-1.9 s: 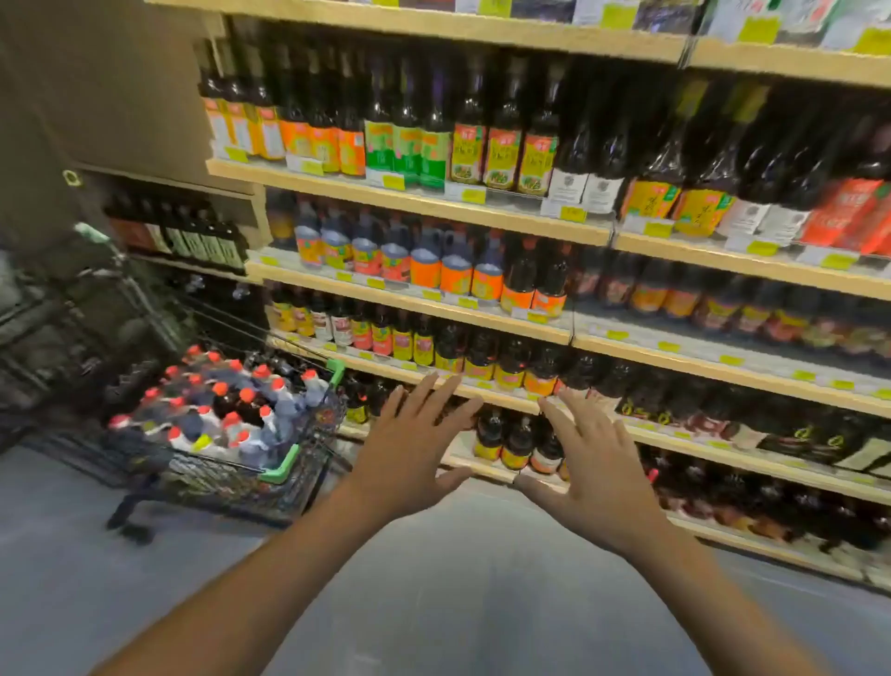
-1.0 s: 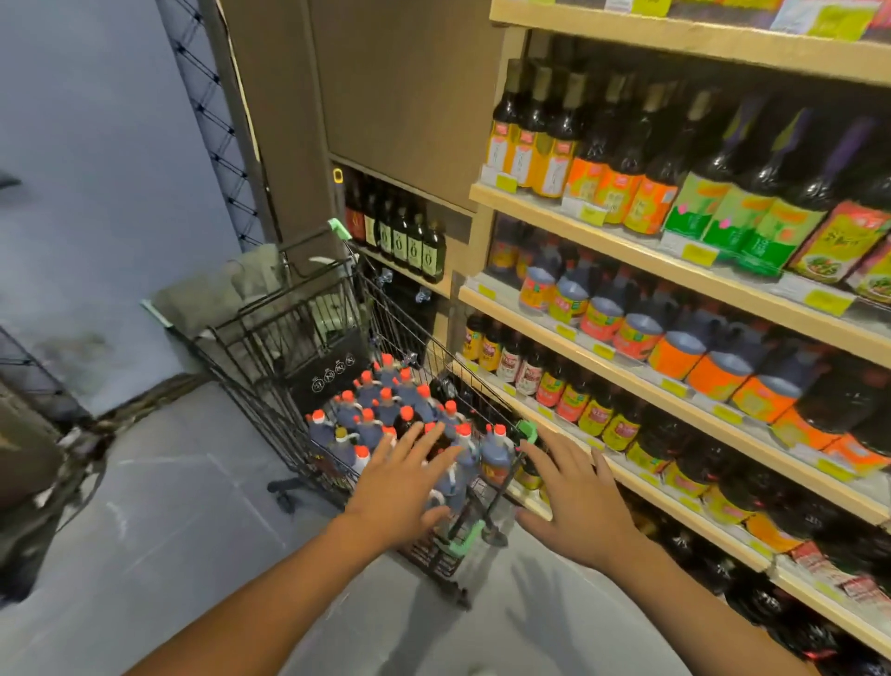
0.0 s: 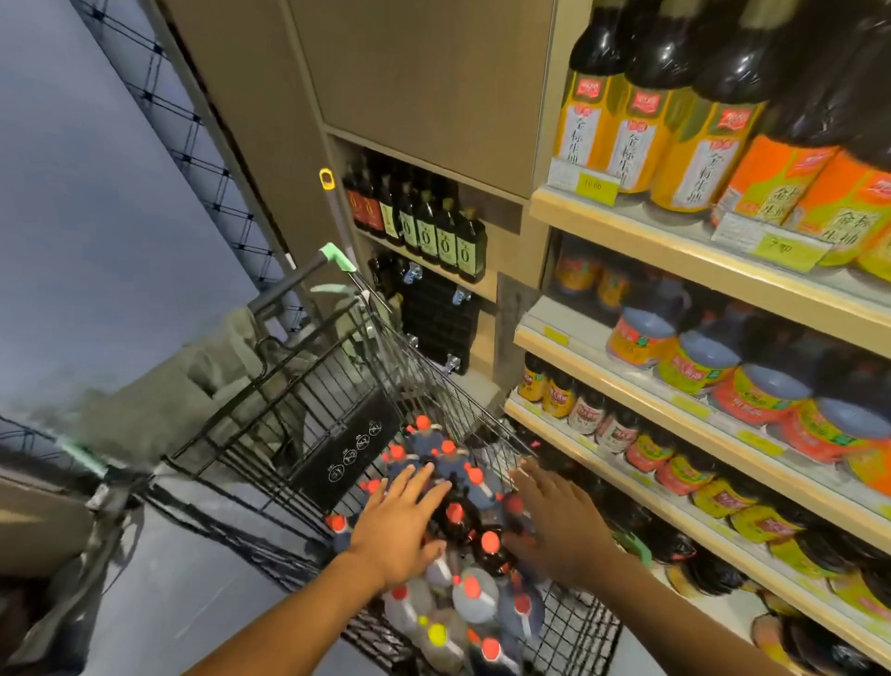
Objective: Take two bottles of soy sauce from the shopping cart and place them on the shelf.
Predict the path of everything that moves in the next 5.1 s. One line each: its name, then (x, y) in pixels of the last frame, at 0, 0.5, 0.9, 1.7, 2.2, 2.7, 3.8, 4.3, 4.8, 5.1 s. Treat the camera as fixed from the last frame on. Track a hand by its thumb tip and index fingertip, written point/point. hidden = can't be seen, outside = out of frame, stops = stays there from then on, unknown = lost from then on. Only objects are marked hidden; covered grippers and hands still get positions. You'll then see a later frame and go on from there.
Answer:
soy sauce jug with maroon label and red cap: (445, 461) (445, 461) (444, 455) (441, 437) (395, 436) (359, 462) (343, 459) (361, 422) (413, 423) (468, 488)
soy sauce jug with maroon label and red cap: (423, 438) (423, 438) (423, 438) (423, 438) (423, 438) (423, 438) (425, 424) (396, 378) (439, 394) (539, 498)
left hand: (444, 537)/(445, 474) (394, 481)/(399, 437) (377, 484)/(383, 449) (383, 474)/(391, 435) (392, 466)/(398, 398) (355, 474)/(351, 425) (340, 465)/(337, 430) (360, 421)/(357, 404) (403, 417)/(420, 416) (464, 470)/(484, 493)
right hand: (502, 529)/(511, 475) (456, 459)/(459, 449) (435, 444)/(442, 436) (440, 422)/(446, 422) (378, 386)/(384, 386) (426, 423)/(422, 411) (422, 405)/(431, 417) (395, 347)/(409, 348) (462, 344)/(474, 348) (580, 435)/(592, 438)

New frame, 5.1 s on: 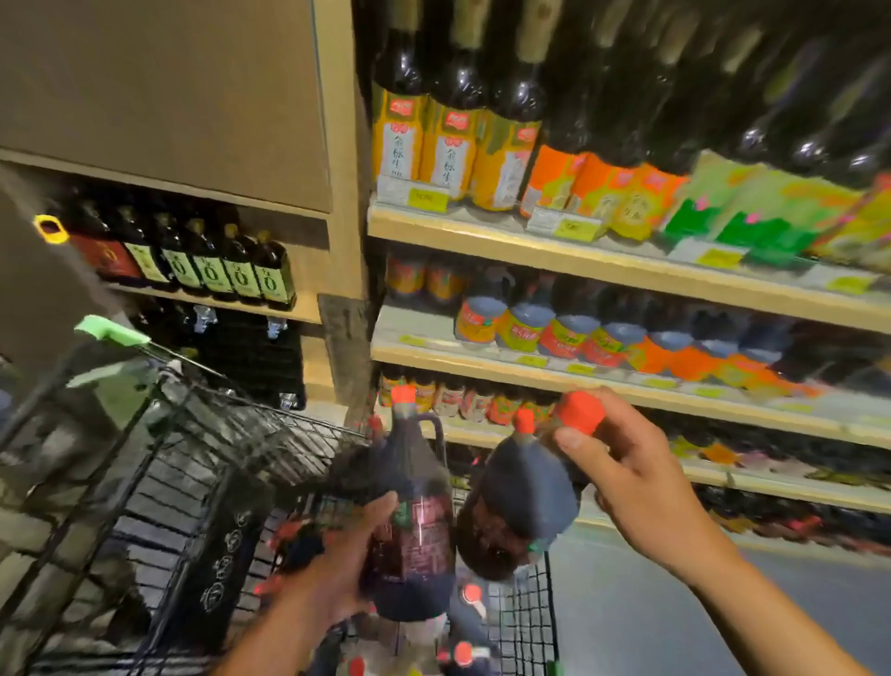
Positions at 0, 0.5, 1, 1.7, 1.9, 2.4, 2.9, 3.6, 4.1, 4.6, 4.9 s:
soy sauce jug with maroon label and red cap: (409, 523) (738, 647) outside outside outside outside outside outside outside outside outside
soy sauce jug with maroon label and red cap: (518, 499) outside outside outside outside outside outside outside outside outside outside
left hand: (418, 510)/(431, 519) (773, 623)/(738, 611) outside outside outside outside outside outside outside outside outside
right hand: (550, 430)/(551, 426) outside outside outside outside outside outside outside outside outside outside

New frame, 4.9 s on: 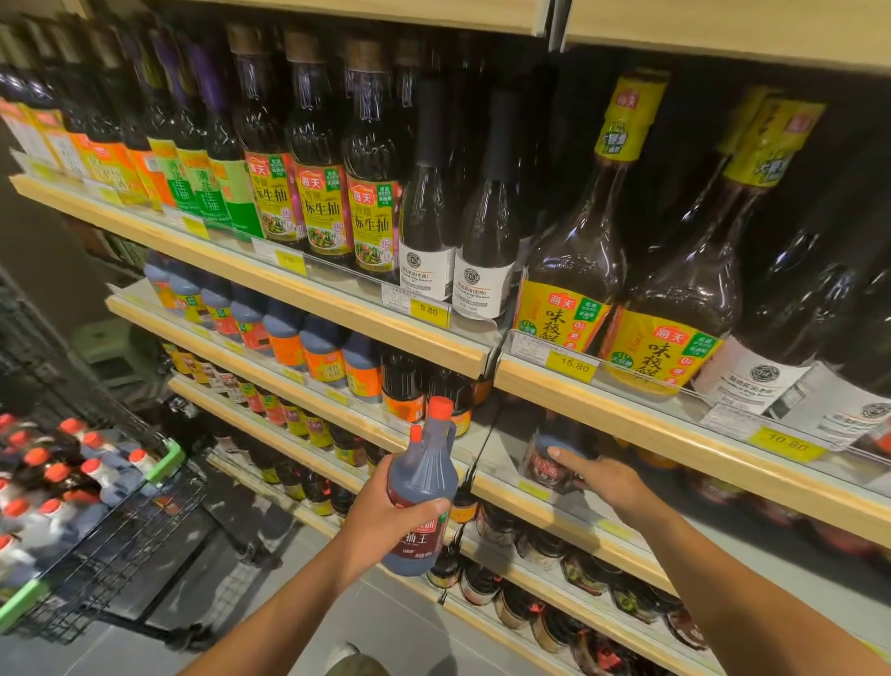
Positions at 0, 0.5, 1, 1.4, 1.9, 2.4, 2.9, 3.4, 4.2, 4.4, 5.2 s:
soy sauce jug with maroon label and red cap: (420, 493) (386, 501) (430, 500) (521, 511) (563, 511) (591, 467) (588, 461) (590, 467) (560, 455) (560, 457) (553, 459)
soy sauce jug with maroon label and red cap: (557, 454) (513, 434) stops
left hand: (447, 508)/(422, 464) (411, 513)/(385, 469) (457, 513)/(432, 471) (551, 527)/(524, 477) (584, 500)/(556, 463) (507, 469)/(500, 449) (485, 471)/(498, 438) (485, 462)/(488, 420) (483, 460)/(488, 417) (487, 462)/(490, 420) (385, 498)/(377, 443)
right hand: (549, 453)/(571, 466) (502, 431)/(519, 443) (547, 452)/(566, 467) (531, 559)/(535, 495) (552, 531)/(559, 489) (583, 459)/(588, 482) (569, 479)/(586, 480) (587, 476)/(598, 487) (570, 450)/(578, 465) (568, 448)/(576, 470) (518, 478)/(566, 452)

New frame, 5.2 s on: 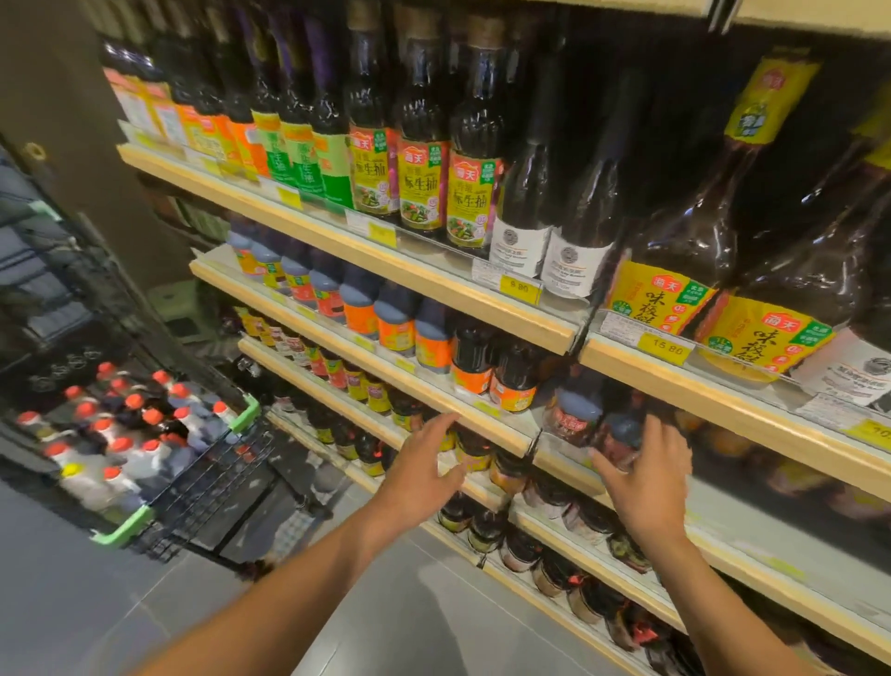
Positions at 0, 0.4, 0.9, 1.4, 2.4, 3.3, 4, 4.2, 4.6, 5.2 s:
soy sauce jug with orange label and red cap: hidden hidden hidden (131, 401) (131, 401) (131, 397) (92, 351) (58, 327) (40, 329) (27, 376)
left hand: (464, 460)/(456, 409) (247, 509)/(233, 444) outside outside (15, 374)/(29, 342) outside/(16, 360) (25, 355)/(44, 362) (30, 325)/(48, 339) (34, 298)/(48, 303) outside/(26, 346)
right hand: (588, 453)/(637, 431) (402, 469)/(450, 412) (117, 504)/(135, 425) (23, 423)/(39, 362) (74, 377)/(93, 368) (98, 383)/(113, 380) (69, 317)/(88, 321) (44, 281)/(51, 288) (17, 254)/(16, 264) (98, 352)/(106, 356)

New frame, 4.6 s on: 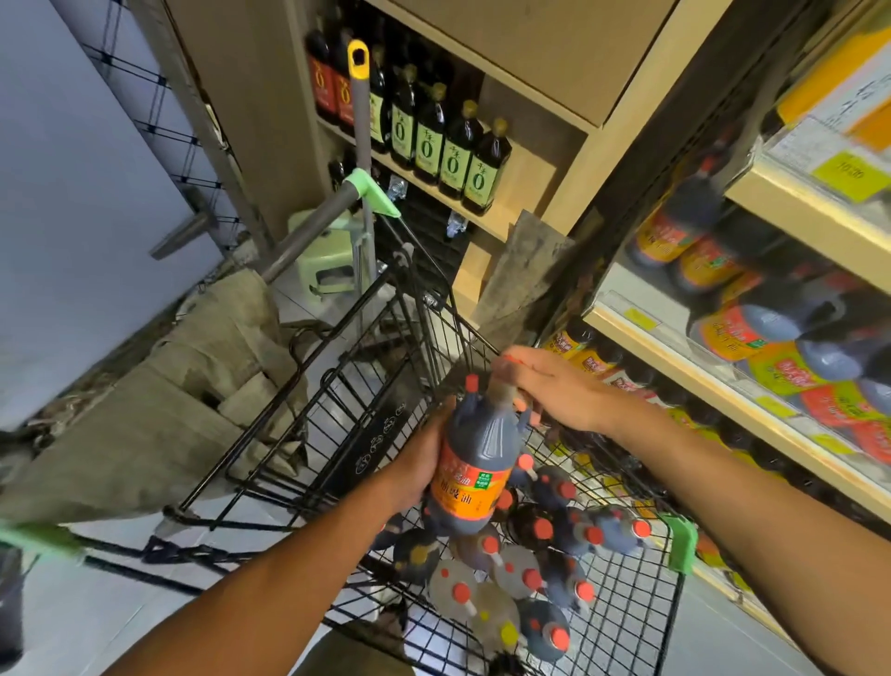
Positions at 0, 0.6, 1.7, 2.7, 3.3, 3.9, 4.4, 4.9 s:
soy sauce jug with orange label and red cap: (475, 457) (383, 477) (375, 484) (435, 433) (429, 415) (483, 435) (626, 572) outside
soy sauce jug with orange label and red cap: (433, 445) (433, 445) (462, 448) (515, 426) (515, 391) (611, 433) outside outside
left hand: (449, 399)/(495, 423) (357, 430)/(389, 442) (345, 435)/(380, 448) (408, 381)/(457, 417) (401, 363)/(458, 399) (458, 378)/(510, 427) (678, 575)/(673, 592) outside
right hand: (492, 360)/(506, 389) (475, 443)/(470, 440) (456, 431)/(470, 431) (536, 370)/(527, 344) (485, 430)/(528, 366) (603, 454)/(621, 403) outside/(829, 656) outside

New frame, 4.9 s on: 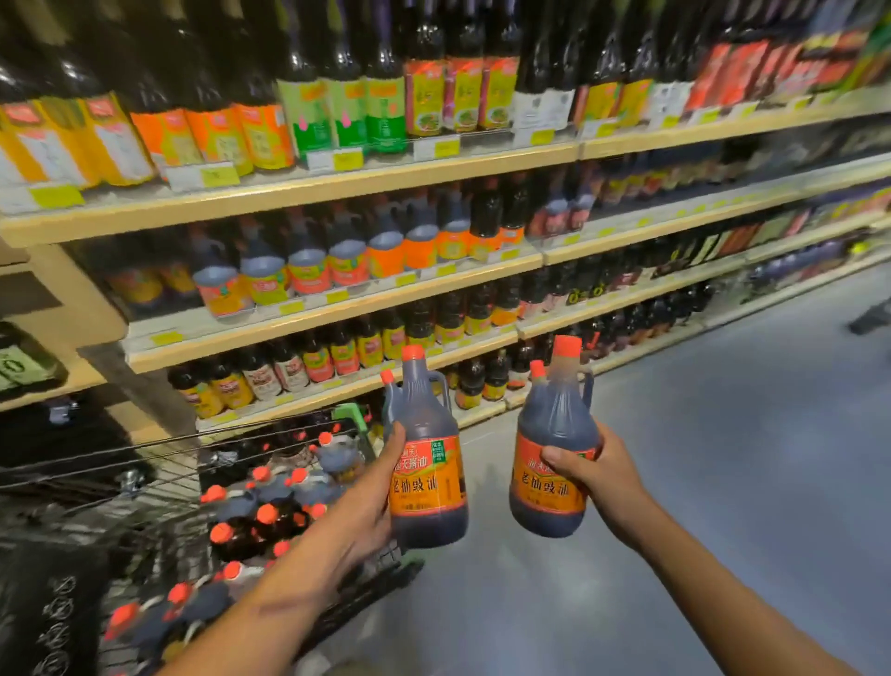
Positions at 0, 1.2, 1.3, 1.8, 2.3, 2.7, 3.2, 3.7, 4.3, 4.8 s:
soy sauce jug with orange label and red cap: (425, 457) (764, 345) (782, 340) (847, 307) (761, 261) (693, 232) (659, 228) (658, 235) stops
soy sauce jug with orange label and red cap: (554, 447) outside outside outside (875, 282) (770, 227) (694, 206) (671, 188) (632, 195) (632, 196)
left hand: (407, 431)/(437, 452) (784, 324)/(771, 338) (804, 320)/(787, 339) (877, 286)/(840, 309) (778, 247)/(753, 258) (709, 215)/(683, 231) (670, 212)/(643, 227) (672, 215)/(636, 235) (675, 210)/(632, 235) (666, 217)/(631, 233)
right hand: (545, 453)/(549, 415) outside outside outside (867, 279)/(870, 274) (771, 219)/(760, 223) (694, 201)/(679, 203) (673, 177)/(659, 182) (635, 194)/(631, 202) (638, 192)/(630, 199)

